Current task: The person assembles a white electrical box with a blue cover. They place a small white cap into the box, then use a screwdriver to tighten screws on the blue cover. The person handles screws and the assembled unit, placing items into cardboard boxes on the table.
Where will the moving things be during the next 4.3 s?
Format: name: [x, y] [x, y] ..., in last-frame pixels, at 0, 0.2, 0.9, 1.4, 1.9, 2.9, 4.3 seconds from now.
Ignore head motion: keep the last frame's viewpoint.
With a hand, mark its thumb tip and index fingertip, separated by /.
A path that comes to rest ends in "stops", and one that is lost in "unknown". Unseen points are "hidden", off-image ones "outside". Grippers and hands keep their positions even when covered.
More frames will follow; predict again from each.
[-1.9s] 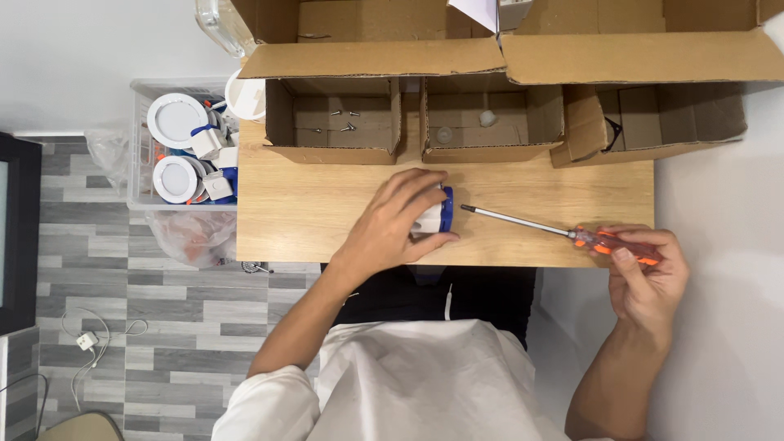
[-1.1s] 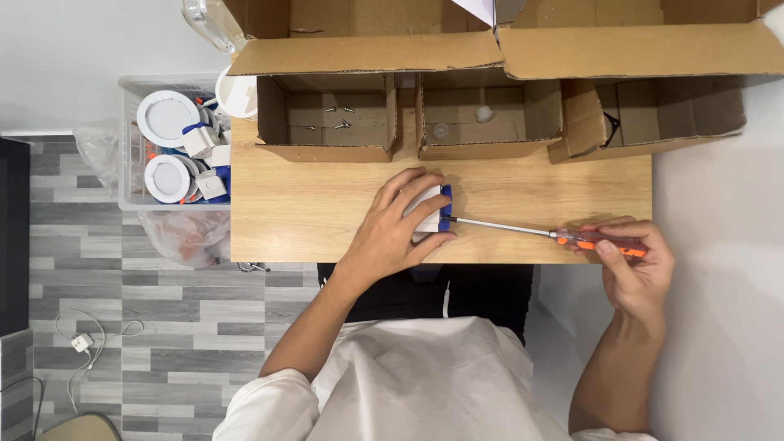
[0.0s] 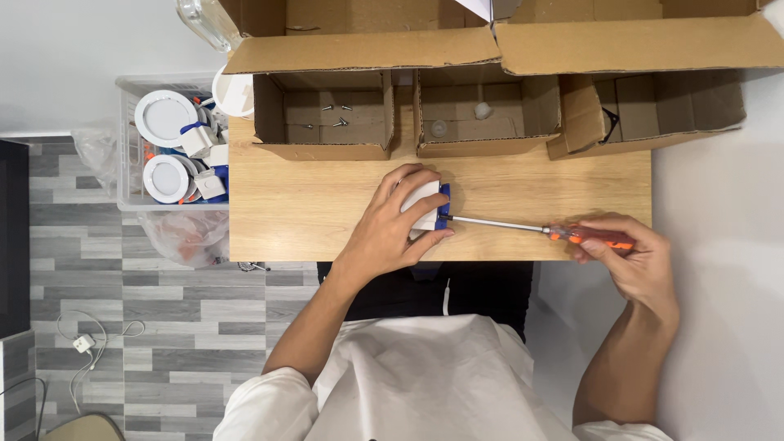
right hand: [586, 243]/[584, 226] [583, 245]/[588, 228] [587, 234]/[586, 223] [600, 225]/[577, 225] [581, 244]/[598, 231] [599, 219]/[576, 220] [579, 245]/[582, 216]

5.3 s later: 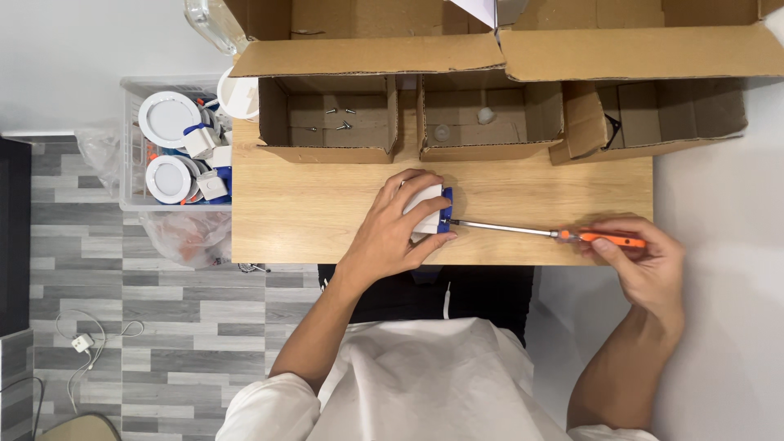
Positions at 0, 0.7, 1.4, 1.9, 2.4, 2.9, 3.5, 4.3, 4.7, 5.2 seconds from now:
orange-handled screwdriver: [548, 233] [550, 233] [546, 239] [527, 251] [540, 247] [543, 248] [571, 223] [553, 237] [548, 235] [542, 237]
small silver screw: [445, 220] [446, 222] [442, 223] [424, 247] [389, 184] [350, 113] [377, 96] stops
left hand: [454, 233]/[447, 205] [454, 234]/[447, 205] [431, 237]/[422, 207] [422, 249]/[426, 248] [377, 203]/[370, 200] [344, 127]/[350, 121] [451, 233]/[444, 184] [448, 229]/[446, 214] stops
right hand: [596, 240]/[597, 228] [599, 239]/[601, 231] [599, 259]/[611, 250] [585, 266]/[594, 260] [598, 265]/[608, 258] [601, 265]/[611, 259] [644, 244]/[638, 234] [623, 247]/[623, 243] [617, 244]/[612, 237] [591, 244]/[595, 236]

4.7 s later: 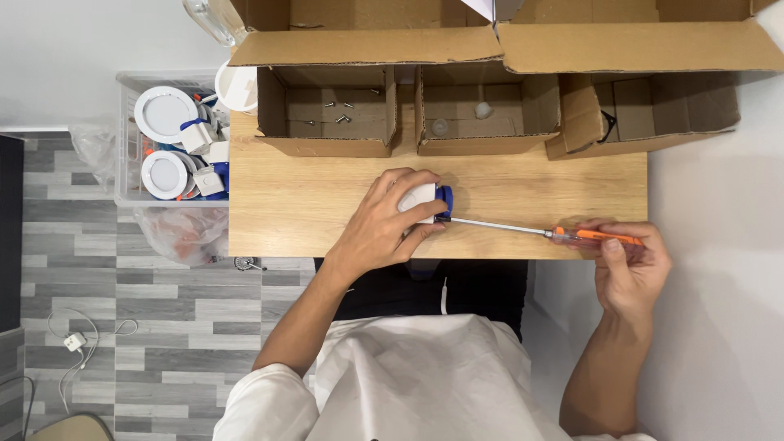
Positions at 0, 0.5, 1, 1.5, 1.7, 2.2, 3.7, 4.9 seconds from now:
right hand: [610, 239]/[605, 233] [584, 240]/[588, 232] [588, 246]/[596, 218] [587, 238]/[598, 227] [576, 245]/[596, 224] [581, 238]/[593, 226] [578, 246]/[595, 227] [587, 232]/[592, 226]

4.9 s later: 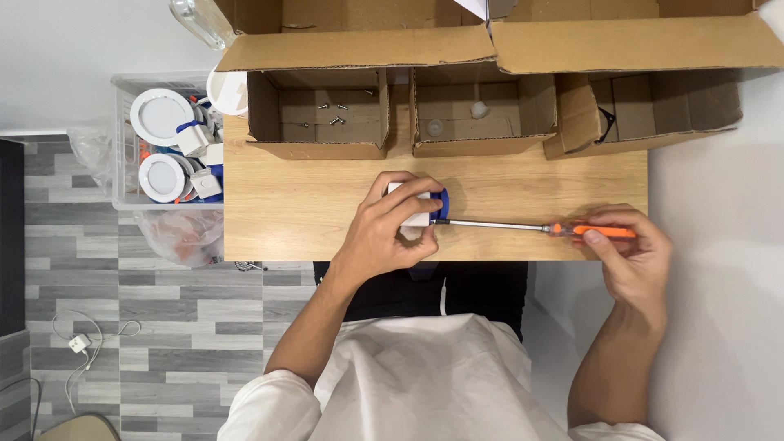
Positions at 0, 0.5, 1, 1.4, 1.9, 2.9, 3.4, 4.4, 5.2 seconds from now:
orange-handled screwdriver: [538, 228] [537, 227] [541, 224] [538, 226] [542, 225] [542, 230] [549, 230] [556, 227] [543, 228]
small silver screw: [432, 222] [434, 221] [434, 222] [434, 222] [435, 222] [437, 225] [349, 99] [367, 96] [367, 96]
left hand: [427, 221]/[438, 210] [428, 221]/[438, 210] [431, 223]/[438, 211] [427, 223]/[439, 211] [432, 220]/[438, 211] [420, 216]/[433, 222] [352, 104]/[338, 112] [445, 227]/[433, 182] [440, 224]/[439, 206]
right hand: [587, 231]/[593, 225] [598, 215]/[580, 221] [589, 234]/[605, 223] [599, 217]/[585, 222] [599, 241]/[613, 232] [599, 249]/[618, 251] [606, 249]/[623, 253] [633, 238]/[626, 227] [612, 239]/[612, 229]

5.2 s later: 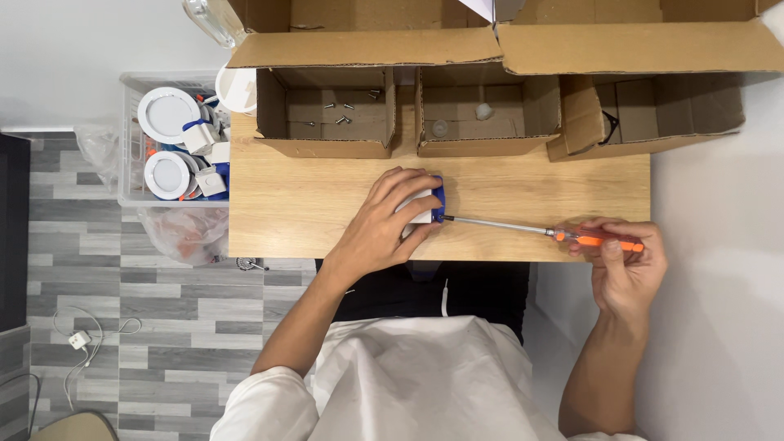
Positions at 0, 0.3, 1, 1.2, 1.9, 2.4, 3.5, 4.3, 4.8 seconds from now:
left hand: [440, 223]/[440, 205] [440, 223]/[441, 205] [435, 224]/[441, 209] [432, 223]/[440, 208] [428, 222]/[435, 212] stops
right hand: [611, 241]/[610, 232] [608, 238]/[608, 231] [586, 231]/[583, 236] [577, 245]/[582, 232] [579, 232]/[565, 229] [569, 252]/[579, 227] [580, 237]/[576, 227] [577, 247]/[575, 234] [583, 233]/[576, 229]

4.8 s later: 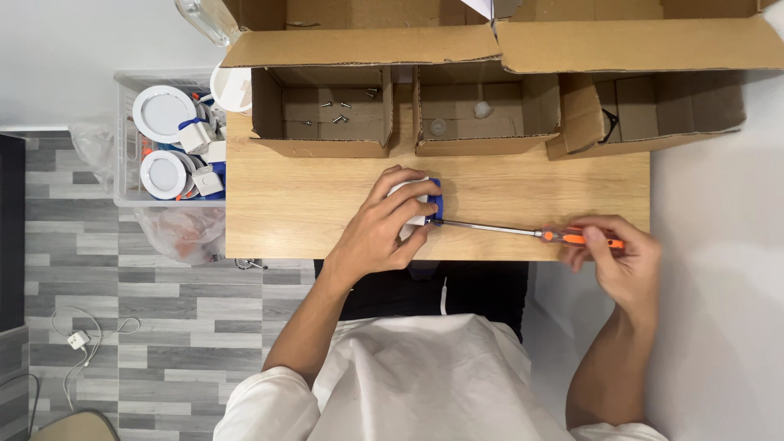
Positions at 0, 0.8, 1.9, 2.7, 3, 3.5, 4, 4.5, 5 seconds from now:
left hand: [424, 221]/[432, 214] [424, 221]/[433, 214] [424, 222]/[433, 213] [427, 223]/[432, 213] [427, 222]/[432, 213] [430, 220]/[430, 214] [437, 224]/[432, 213] [428, 226]/[426, 199] [421, 223]/[422, 223]
right hand: [585, 231]/[578, 226] [580, 240]/[577, 226] [575, 242]/[594, 231] [576, 243]/[594, 230] [589, 222]/[580, 223] [581, 247]/[595, 236] [587, 255]/[609, 247] [576, 257]/[594, 254] [583, 253]/[601, 250]

